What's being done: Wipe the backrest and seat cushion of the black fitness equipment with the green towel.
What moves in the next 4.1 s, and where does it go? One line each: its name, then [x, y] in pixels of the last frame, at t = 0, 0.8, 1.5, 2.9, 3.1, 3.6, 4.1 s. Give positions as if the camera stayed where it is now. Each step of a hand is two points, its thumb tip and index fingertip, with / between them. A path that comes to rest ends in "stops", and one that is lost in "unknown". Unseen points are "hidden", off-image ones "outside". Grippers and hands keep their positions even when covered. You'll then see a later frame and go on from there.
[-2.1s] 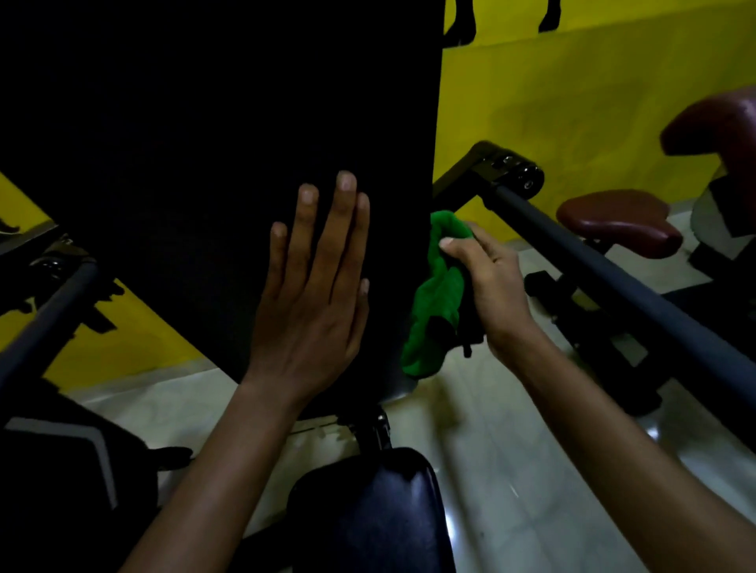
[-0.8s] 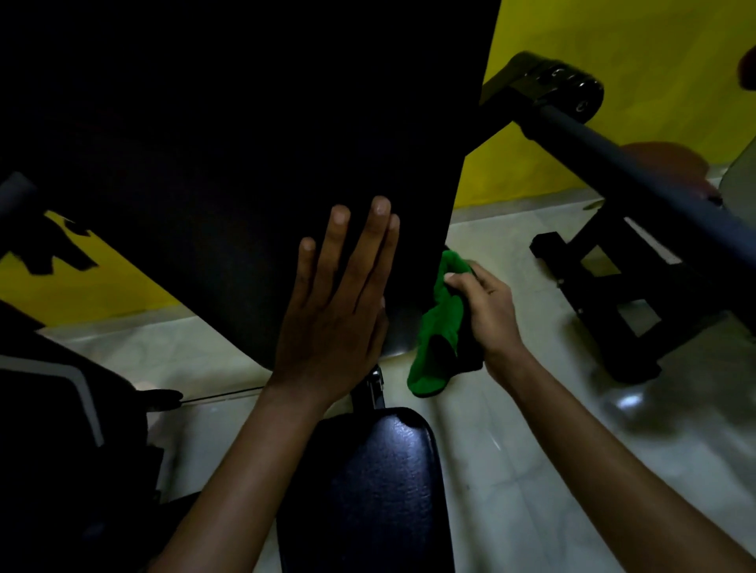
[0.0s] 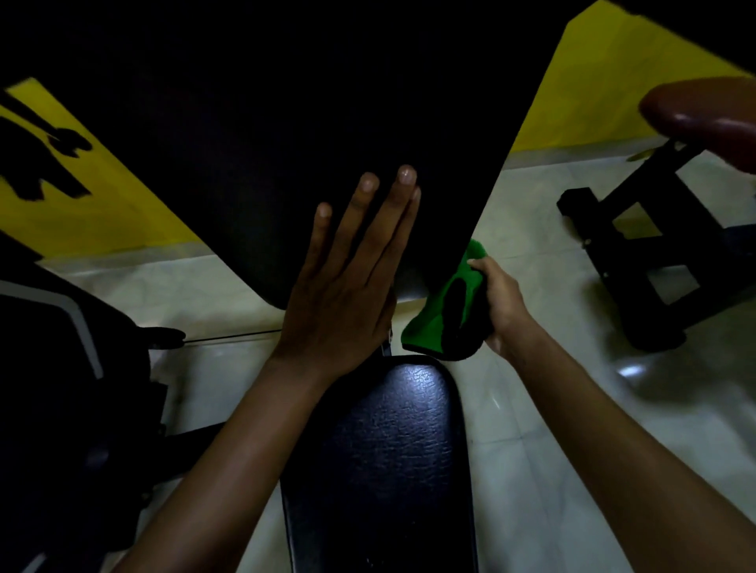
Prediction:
green and black towel: [450, 310] [430, 300] hidden hidden hidden hidden hidden
left hand: [379, 269]/[400, 183] [285, 241]/[271, 121] unknown
right hand: [460, 267]/[449, 274] [466, 256]/[442, 256] unknown

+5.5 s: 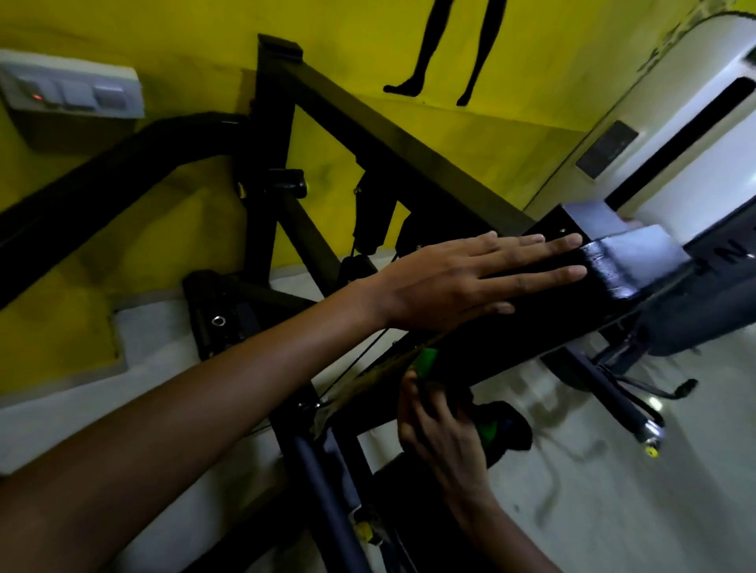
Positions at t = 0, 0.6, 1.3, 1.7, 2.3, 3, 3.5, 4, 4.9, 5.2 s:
green and black towel: hidden [443, 340] [384, 376] [383, 387] [368, 384] [359, 393] [368, 414] [376, 436] [367, 454] [416, 470]

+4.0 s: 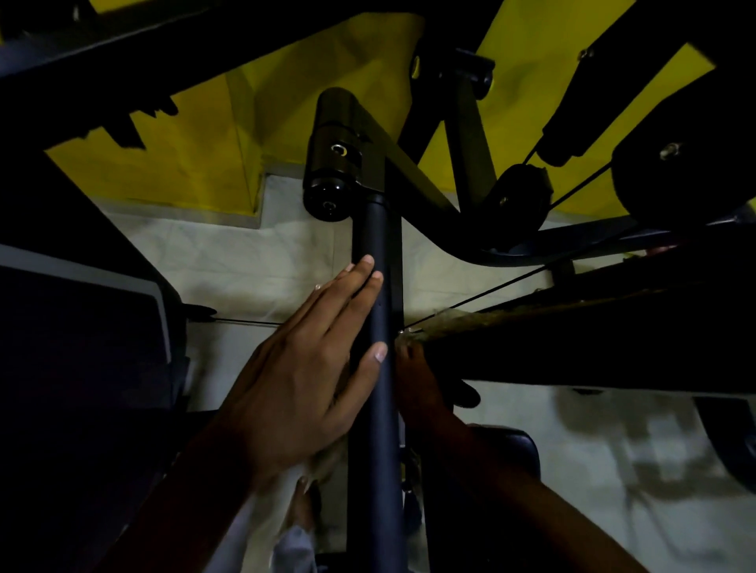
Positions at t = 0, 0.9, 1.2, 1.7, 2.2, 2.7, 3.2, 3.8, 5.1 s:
green and black towel: [458, 390] [441, 402] [491, 454] [508, 461] [519, 482] outside outside hidden outside
left hand: [381, 343]/[379, 272] [403, 368]/[409, 328] [458, 469]/[450, 401] outside/[511, 510] [482, 504]/[480, 444] outside unknown
right hand: [381, 355]/[380, 322] [417, 469]/[421, 416] [455, 486]/[459, 447] [467, 494]/[475, 454] [510, 496]/[523, 454] outside outside unknown

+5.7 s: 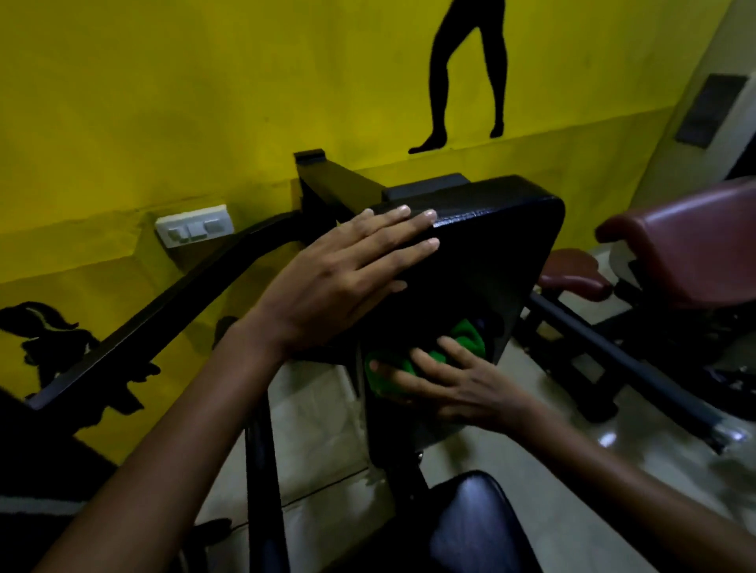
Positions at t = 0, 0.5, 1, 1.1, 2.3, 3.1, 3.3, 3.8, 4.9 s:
green and black towel: [425, 360] [431, 363] [435, 364] [430, 375] [502, 340] [497, 340] [486, 365] [479, 373] [412, 399]

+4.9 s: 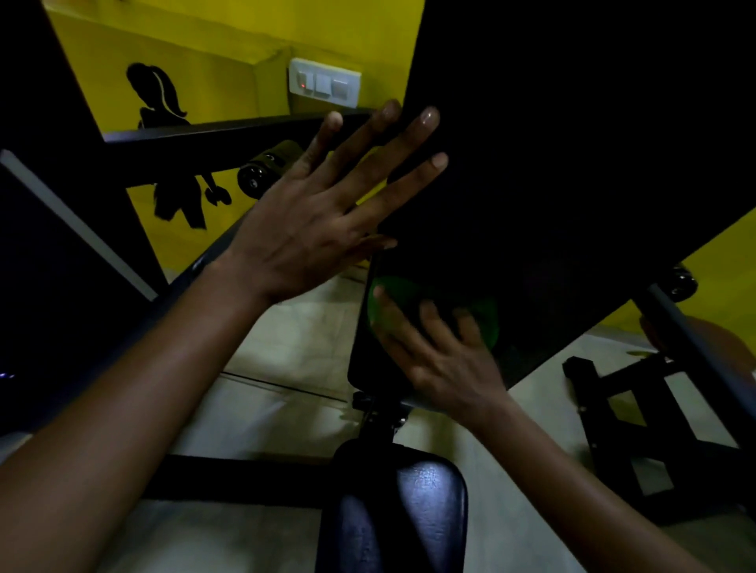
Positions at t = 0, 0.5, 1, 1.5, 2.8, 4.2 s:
green and black towel: [428, 310] [422, 336] [404, 355] [423, 357] [502, 387] [481, 389]
left hand: [397, 217]/[426, 140] [401, 220]/[436, 151] [401, 268]/[436, 213] [408, 270]/[436, 221] [417, 291]/[471, 262] [386, 403]/[412, 353]
right hand: [399, 342]/[380, 313] [405, 366]/[383, 344] [376, 374]/[364, 360] [407, 370]/[390, 356] [487, 410]/[462, 400] [467, 407]/[442, 391]

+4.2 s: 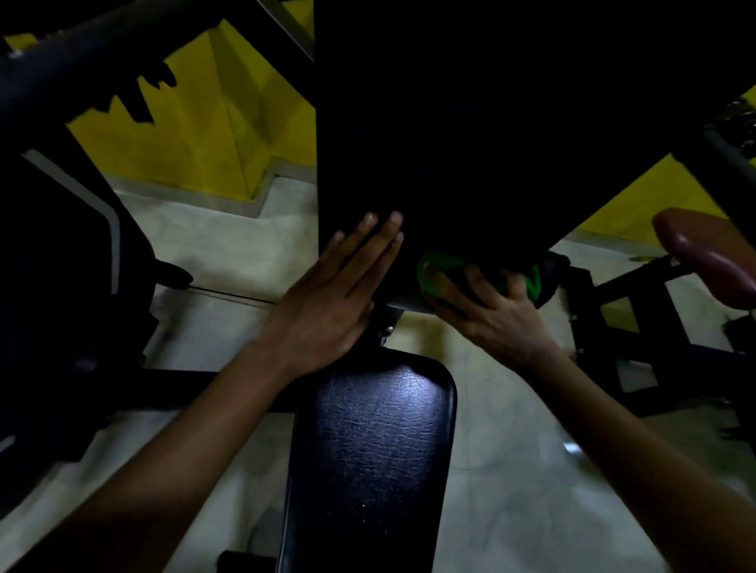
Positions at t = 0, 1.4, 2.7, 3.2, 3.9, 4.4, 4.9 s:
green and black towel: [478, 279] [366, 255] [352, 275] [378, 284] [446, 305] [439, 353] [414, 344]
left hand: [361, 295]/[392, 229] [368, 427]/[362, 377] [370, 421]/[378, 377] [369, 421]/[378, 375] [371, 422]/[377, 376] [373, 420]/[369, 375] [373, 418]/[362, 369]
right hand: [460, 300]/[431, 283] [354, 275]/[338, 254] [344, 305]/[337, 295] [367, 317]/[370, 313] [454, 340]/[443, 332] [434, 363]/[427, 326] [386, 345]/[386, 316]

